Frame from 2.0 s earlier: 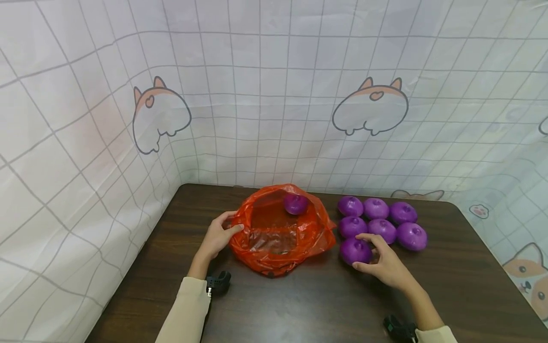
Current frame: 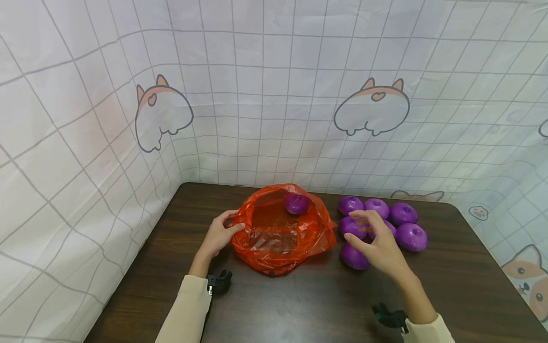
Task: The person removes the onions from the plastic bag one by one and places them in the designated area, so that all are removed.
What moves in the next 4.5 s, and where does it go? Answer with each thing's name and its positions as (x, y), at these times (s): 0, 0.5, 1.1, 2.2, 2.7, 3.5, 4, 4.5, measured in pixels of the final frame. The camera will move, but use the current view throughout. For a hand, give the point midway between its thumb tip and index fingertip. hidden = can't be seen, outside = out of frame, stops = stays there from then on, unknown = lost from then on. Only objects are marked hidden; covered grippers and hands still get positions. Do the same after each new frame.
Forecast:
purple onion: (296, 203) (296, 203) (296, 203) (289, 209) (284, 218) (284, 219) (292, 218) (308, 218)
right hand: (344, 223) (291, 221) (282, 212) (285, 206) (280, 215) (280, 218) (286, 218) (303, 218)

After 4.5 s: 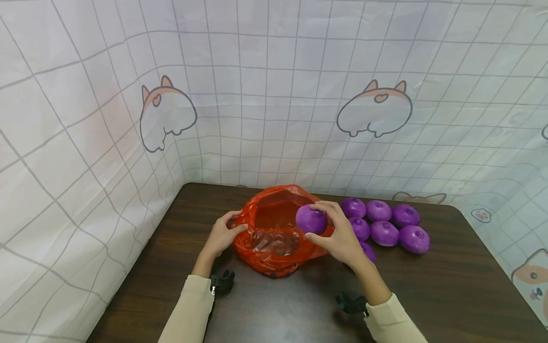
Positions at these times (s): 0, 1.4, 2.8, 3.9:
purple onion: (311, 219) (372, 232) (394, 254) (393, 258)
right hand: (305, 219) (363, 230) (384, 249) (382, 252)

